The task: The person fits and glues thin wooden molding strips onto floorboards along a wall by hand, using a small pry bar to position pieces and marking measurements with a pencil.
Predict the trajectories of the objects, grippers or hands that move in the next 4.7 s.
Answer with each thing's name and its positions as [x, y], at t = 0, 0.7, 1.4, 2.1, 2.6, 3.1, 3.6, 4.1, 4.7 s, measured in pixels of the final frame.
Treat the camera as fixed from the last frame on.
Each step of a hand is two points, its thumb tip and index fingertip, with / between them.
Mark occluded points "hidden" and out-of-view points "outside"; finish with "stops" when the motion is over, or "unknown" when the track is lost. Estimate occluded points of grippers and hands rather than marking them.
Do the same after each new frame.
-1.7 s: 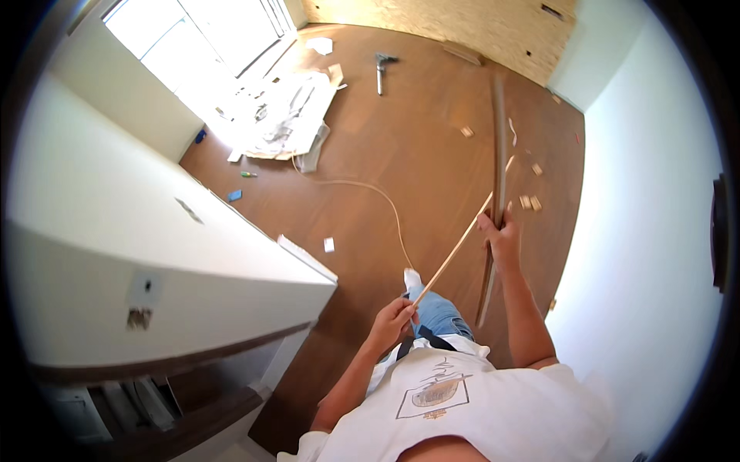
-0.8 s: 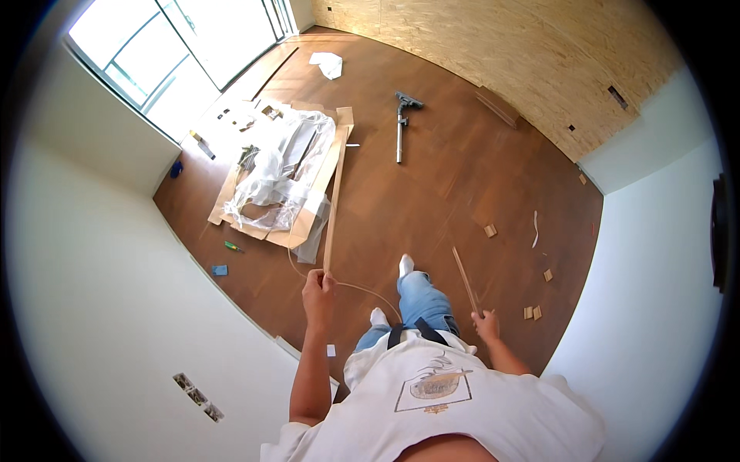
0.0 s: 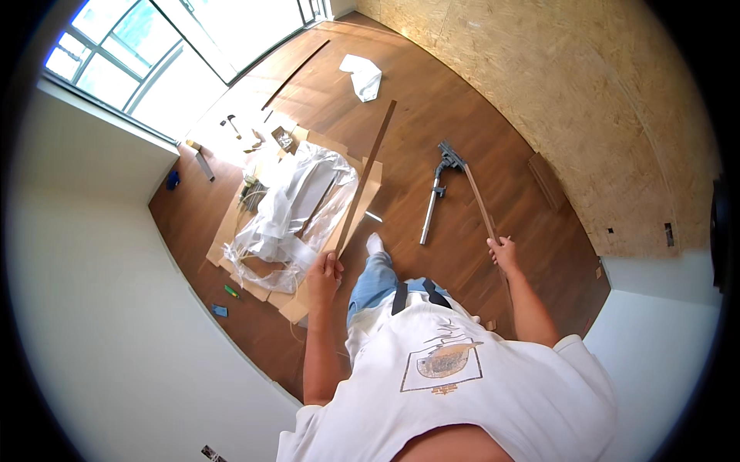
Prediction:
long thin pale wooden strip: [347, 225] [345, 84] [302, 27] [280, 23] [292, 46] [293, 44] [293, 48] stops
narrow brown floorboard strip: [494, 240] [473, 127] [394, 37] [335, 24] [325, 42] stops
red pencil: [509, 238] [447, 90] [393, 14] [332, 8] [322, 30] [323, 29] stops
left hand: [333, 254]/[340, 257] [333, 97]/[330, 98] [297, 32]/[296, 30] [275, 25]/[276, 24] [292, 45]/[293, 43] [293, 46]/[293, 43] [293, 50]/[290, 49] [293, 49]/[290, 48] [283, 55]/[279, 55]
right hand: [488, 239]/[490, 247] [466, 127]/[470, 133] [391, 37]/[397, 37] [335, 24]/[335, 21] [326, 42]/[325, 40] [329, 41]/[326, 38] [327, 36]/[326, 34] [329, 35]/[331, 33] [324, 31]/[325, 28]

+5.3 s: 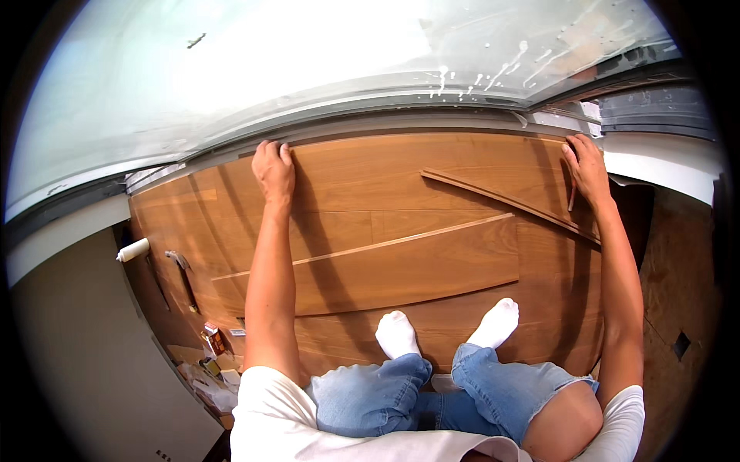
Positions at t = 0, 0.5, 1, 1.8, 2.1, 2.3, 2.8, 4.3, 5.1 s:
long thin pale wooden strip: [387, 131] [409, 127] [413, 128] [419, 128] [421, 127] [418, 127] [420, 125] [414, 127] [423, 126]
left hand: [285, 145]/[278, 143] [243, 153]/[229, 158] [252, 150]/[236, 161] [395, 152]/[395, 130] [394, 149]/[394, 132] [394, 147]/[394, 131] [392, 139]/[391, 127] [400, 153]/[394, 132] [396, 153]/[387, 128]
right hand: [566, 148]/[571, 136] [582, 138]/[588, 137] [542, 145]/[554, 137] [509, 141]/[523, 144] [485, 138]/[498, 145] [487, 132]/[500, 143] [519, 129]/[520, 130] [511, 148]/[518, 138] [512, 145]/[519, 136]

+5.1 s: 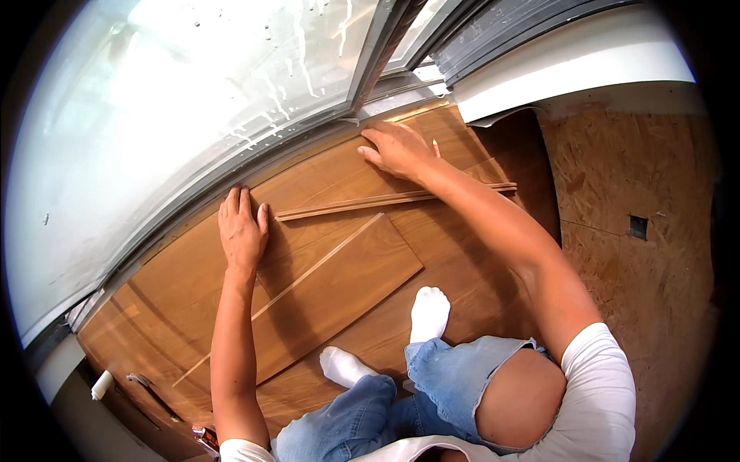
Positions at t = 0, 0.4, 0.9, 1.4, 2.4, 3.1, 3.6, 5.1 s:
narrow brown floorboard strip: [398, 198] [398, 198] [393, 198] [330, 159] [319, 146] [320, 148] [314, 150] [326, 145]
left hand: [261, 206]/[245, 187] [262, 204]/[247, 185] [282, 210]/[273, 209] [205, 218]/[197, 213] [220, 206]/[208, 209] [260, 186]/[259, 174] [263, 192]/[258, 173] [223, 201]/[206, 209]
right hand: [361, 150]/[368, 137] [405, 132]/[407, 118] [504, 177]/[514, 180] [453, 128]/[461, 119] [430, 105]/[446, 105] [375, 132]/[375, 119] [378, 135]/[372, 124] [438, 105]/[444, 104]

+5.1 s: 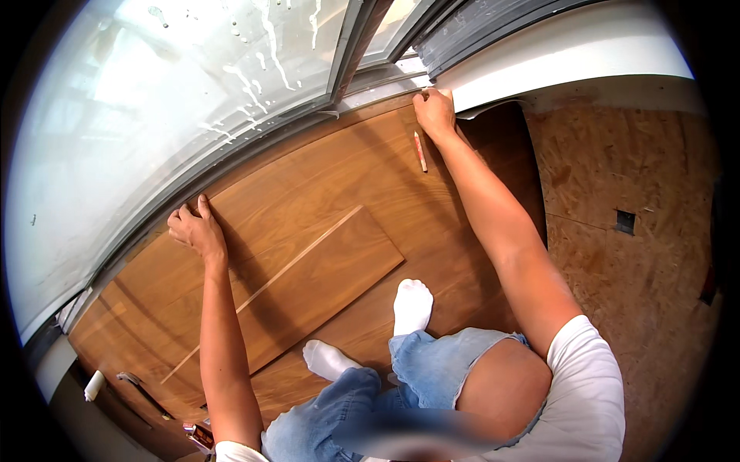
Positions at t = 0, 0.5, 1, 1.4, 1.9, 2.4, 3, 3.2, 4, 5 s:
long thin pale wooden strip: [243, 171] [243, 171] [239, 172] [243, 168] [277, 229] [282, 241] stops
narrow brown floorboard strip: [303, 137] [310, 176] [310, 174] [310, 174] [310, 174] [308, 168] [298, 136] [300, 137] [304, 135] [316, 132]
left hand: [203, 197]/[186, 206] [199, 224]/[186, 236] [194, 217]/[187, 212] [188, 218]/[175, 209] [203, 268]/[199, 255] [200, 230]/[189, 227] [191, 204]/[181, 205] [193, 203]/[182, 205] [195, 202]/[189, 206] [205, 193]/[198, 200]
right hand: [417, 96]/[423, 94] [432, 122]/[440, 123] [414, 93]/[425, 99] [420, 78]/[418, 81] [456, 163]/[457, 172] [432, 124]/[435, 124] [415, 90]/[418, 92] [415, 91]/[418, 94] [419, 96]/[425, 96] [400, 104]/[402, 94]

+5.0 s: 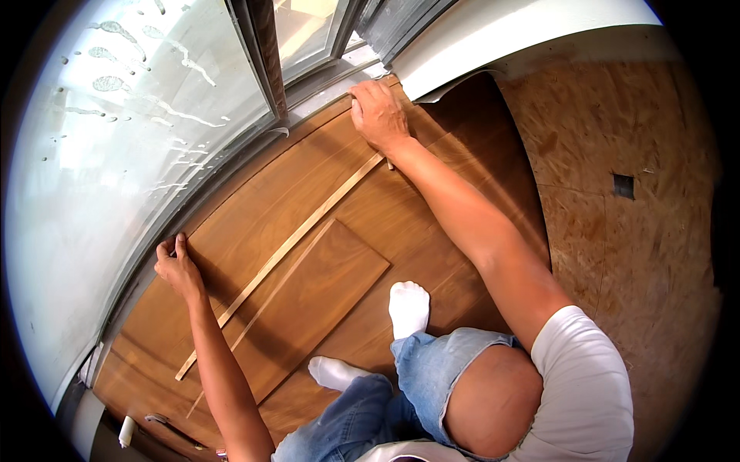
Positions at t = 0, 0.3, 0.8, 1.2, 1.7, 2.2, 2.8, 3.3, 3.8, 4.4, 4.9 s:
narrow brown floorboard strip: [273, 150] [264, 156] [261, 158] [259, 161] [246, 170] [247, 171] [249, 168] [222, 210] stops
wide brown floorboard plank: [291, 313] [291, 313] [291, 313] [291, 313] [291, 313] [291, 313] [291, 313] [291, 313] [291, 313] [291, 313] [234, 324]
left hand: [180, 233]/[176, 240] [178, 232]/[174, 239] [181, 234]/[177, 240] [182, 234]/[179, 238] [177, 239]/[177, 232] [178, 241]/[179, 230] [179, 241]/[177, 229] [227, 387]/[216, 381] [265, 430]/[259, 431] [244, 431]/[238, 435] [206, 421]/[200, 424]
right hand: [357, 100]/[356, 89] [393, 85]/[398, 79] [392, 78]/[398, 77] [393, 77]/[404, 75] [311, 129]/[298, 117] [303, 131]/[291, 124] [308, 132]/[293, 124] [320, 137]/[302, 128] [328, 129]/[333, 126] [239, 356]/[209, 350] [246, 373]/[206, 357]

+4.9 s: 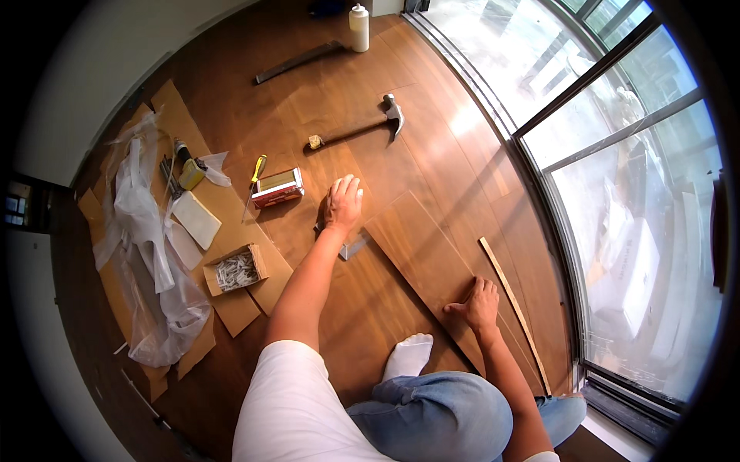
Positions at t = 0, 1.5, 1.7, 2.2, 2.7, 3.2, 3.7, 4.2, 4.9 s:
wide brown floorboard plank: [457, 289] [511, 299] [456, 303] stops
white glue bottle: [360, 30] [360, 30] [360, 30] [360, 30] [360, 30] [378, 40] [479, 252] [544, 419] [512, 430]
left hand: [360, 191]/[356, 178] [371, 188]/[366, 174] [369, 178]/[363, 164] [371, 186]/[365, 168] [368, 195]/[364, 175] [362, 191]/[360, 174] [342, 178]/[343, 165] [401, 168]/[396, 156] [549, 300]/[544, 289]
right hand: [448, 308]/[478, 278] [512, 264]/[520, 271] [513, 242]/[520, 249] [421, 106]/[426, 113] [372, 44]/[394, 38] [364, 37]/[389, 29] [476, 277]/[487, 256] [529, 429]/[543, 422] [531, 416]/[536, 415]

